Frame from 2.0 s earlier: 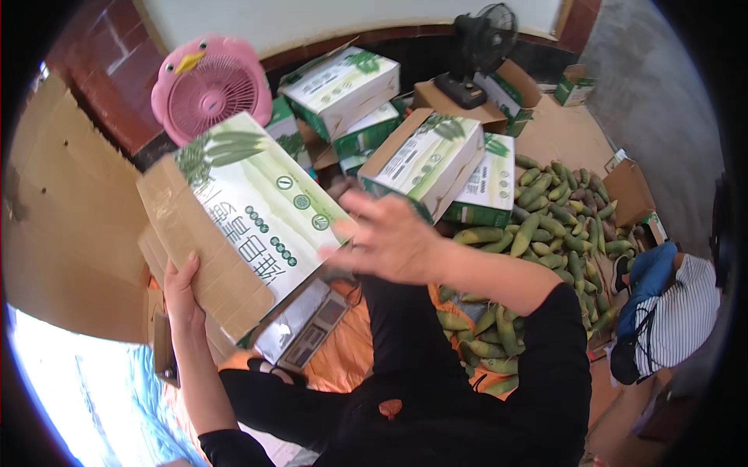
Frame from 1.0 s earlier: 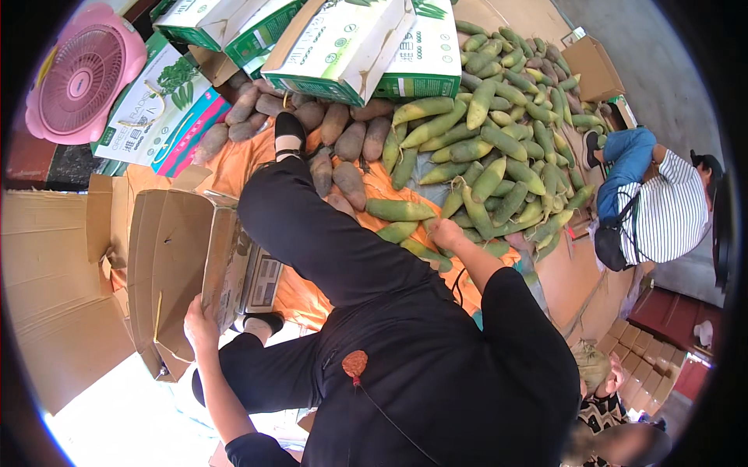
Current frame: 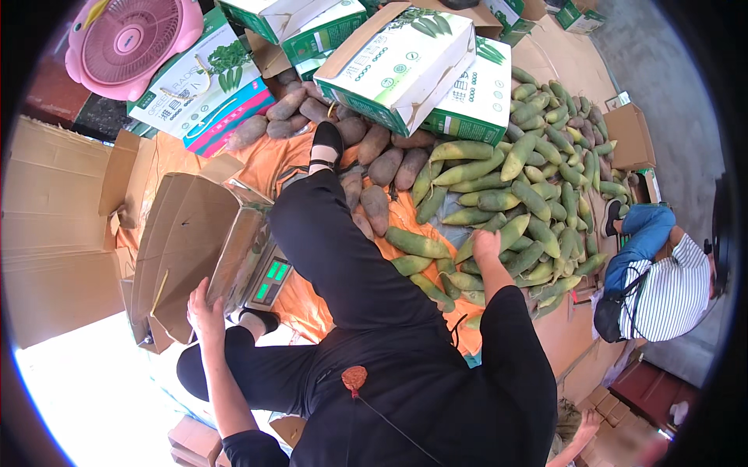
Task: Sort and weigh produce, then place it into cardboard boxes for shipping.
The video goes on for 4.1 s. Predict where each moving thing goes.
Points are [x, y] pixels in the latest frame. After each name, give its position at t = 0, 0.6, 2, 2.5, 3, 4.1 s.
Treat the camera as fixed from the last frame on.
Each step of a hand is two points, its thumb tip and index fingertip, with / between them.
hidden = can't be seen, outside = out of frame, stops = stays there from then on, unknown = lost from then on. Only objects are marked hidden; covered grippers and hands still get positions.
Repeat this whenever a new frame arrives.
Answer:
green radish: [512, 231] [512, 231] [512, 231] [512, 231] [512, 231] [489, 217]
left hand: [218, 302]/[205, 280] [219, 291]/[221, 298] [221, 298]/[216, 287] [220, 292]/[220, 281] [218, 294]/[216, 286] [224, 294]/[223, 287]
right hand: [477, 240]/[475, 238] [465, 238]/[461, 235] [128, 174]/[116, 183] [207, 260]/[208, 262] [360, 176]/[359, 170] [485, 225]/[478, 229]

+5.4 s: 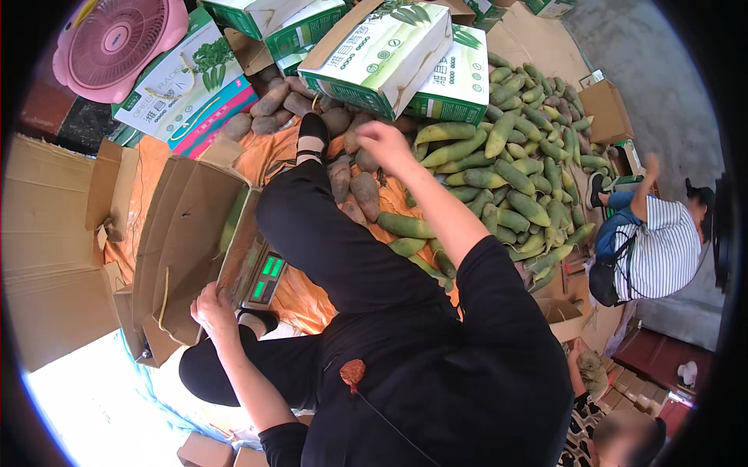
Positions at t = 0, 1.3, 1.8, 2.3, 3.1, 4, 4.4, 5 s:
white and green cardboard box with tall flap: [196, 251] [198, 244] [198, 236] [198, 221] [195, 241] [198, 244] [200, 236] [195, 239]
pale green radish: [445, 133] [439, 147] [387, 144] [178, 271] [220, 250] stops
right hand: [358, 143]/[357, 136] [432, 160]/[430, 170] [396, 133]/[399, 149] [162, 265]/[175, 258] [418, 194]/[415, 194] [417, 180]/[416, 185] [415, 180]/[415, 181] [454, 168]/[450, 166]

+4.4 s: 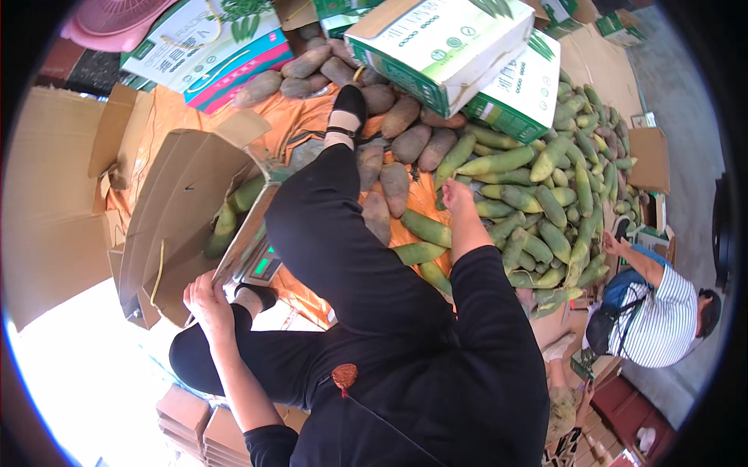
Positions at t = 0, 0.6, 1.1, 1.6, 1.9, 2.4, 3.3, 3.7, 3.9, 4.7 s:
white and green cardboard box with tall flap: [196, 222] [190, 226] [189, 229] [189, 240] [192, 232] [190, 225] [195, 231] [189, 230] [186, 234] [194, 235]
long green radish: [497, 162] [484, 169] [394, 168] [145, 227] [220, 248] stops
tapered green radish: [505, 228] [505, 228] [505, 228] [505, 228] [505, 228] [505, 228] [505, 228] [490, 230] [474, 238] [184, 196]
left hand: [212, 290]/[211, 280] [216, 285]/[214, 276] [219, 281]/[217, 274] [219, 280]/[217, 273] [217, 282]/[215, 275] [214, 282]/[209, 274] [220, 277]/[216, 270] [220, 279]/[214, 270] [219, 283]/[207, 272] [221, 289]/[208, 281]
right hand: [437, 178]/[437, 179] [483, 180]/[480, 176] [462, 131]/[452, 124] [82, 243]/[89, 252] [216, 143]/[222, 139] [449, 207]/[450, 206] [466, 255]/[470, 253] [488, 244]/[486, 246] [491, 214]/[486, 214] [149, 165]/[143, 174]

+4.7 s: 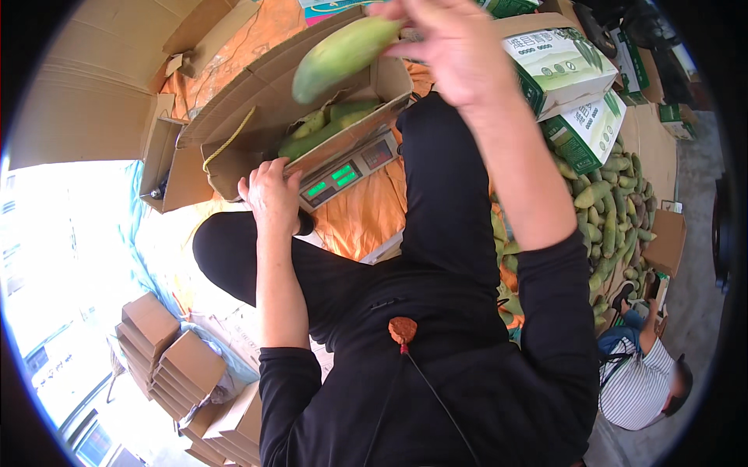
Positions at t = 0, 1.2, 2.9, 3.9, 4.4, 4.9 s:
white and green cardboard box with tall flap: [298, 111] [309, 100] [301, 109] [284, 121] [300, 113] [307, 113]
tapered green radish: [345, 56] [301, 123] stops
yellowish green radish: hidden [541, 217] [526, 212] [344, 115] stops
right hand: outside [467, 209]/[465, 206] [546, 198]/[550, 193] [313, 56]/[313, 35] [387, 14]/[377, 11] [526, 64]/[518, 55]

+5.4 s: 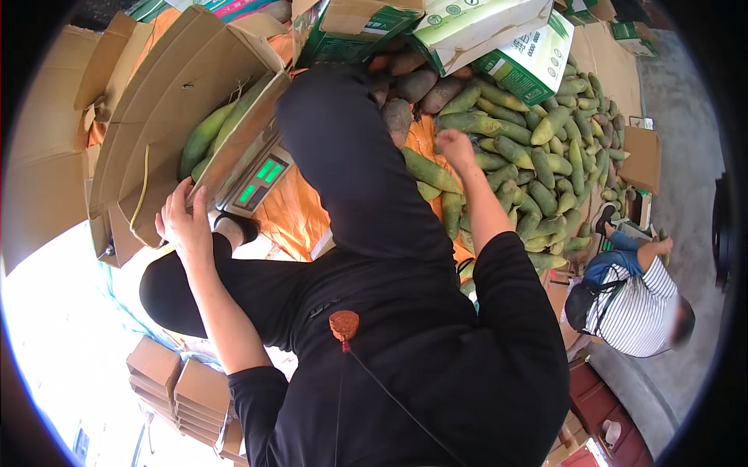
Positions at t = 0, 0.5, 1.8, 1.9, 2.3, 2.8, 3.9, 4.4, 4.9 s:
white and green cardboard box with tall flap: [193, 128] [186, 128] [155, 148] [155, 148] [187, 127] [181, 136] [156, 315] [294, 363] [258, 375]
thick green radish: [430, 170] [424, 166] [162, 131] [176, 144] [197, 138] stops
left hand: [199, 189]/[187, 181] [206, 190]/[192, 182] [153, 209]/[151, 202] [154, 208]/[152, 202] [129, 217]/[121, 210] [157, 213]/[161, 229] [198, 382]/[198, 382] [298, 412]/[292, 413] [214, 435]/[213, 441]
right hand: [435, 140]/[438, 135] [434, 190]/[444, 166] [183, 102]/[152, 71] [186, 89]/[166, 55] [255, 55]/[277, 37] [284, 55]/[296, 48] [155, 257]/[157, 248] [244, 327]/[245, 320] [182, 62]/[187, 53]

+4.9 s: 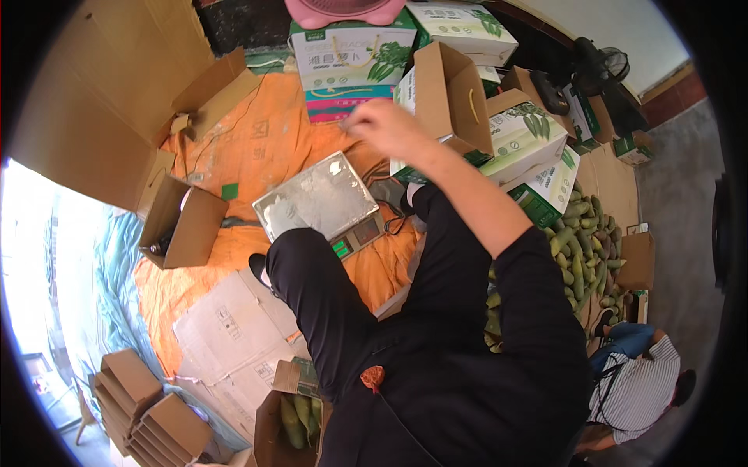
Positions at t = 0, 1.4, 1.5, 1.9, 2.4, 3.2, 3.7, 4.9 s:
white and green cardboard box with yellow handles: [442, 107] [335, 98] [305, 113] [277, 136] [300, 183] [292, 203] [297, 197] [309, 196]
short green radish: hidden hidden hidden hidden [474, 286] [439, 294] hidden [280, 214]
left hand: outside [340, 174]/[324, 142] [325, 123]/[326, 106] [285, 150]/[272, 134] [297, 217]/[298, 204] [301, 235]/[301, 223] [306, 238]/[307, 225] [318, 233]/[323, 228]
right hand: [347, 137]/[347, 132] [441, 124]/[441, 98] [415, 138]/[412, 106] [401, 184]/[406, 155] [504, 219]/[503, 215] [443, 298]/[441, 289] [449, 288]/[446, 279] [306, 219]/[293, 196]

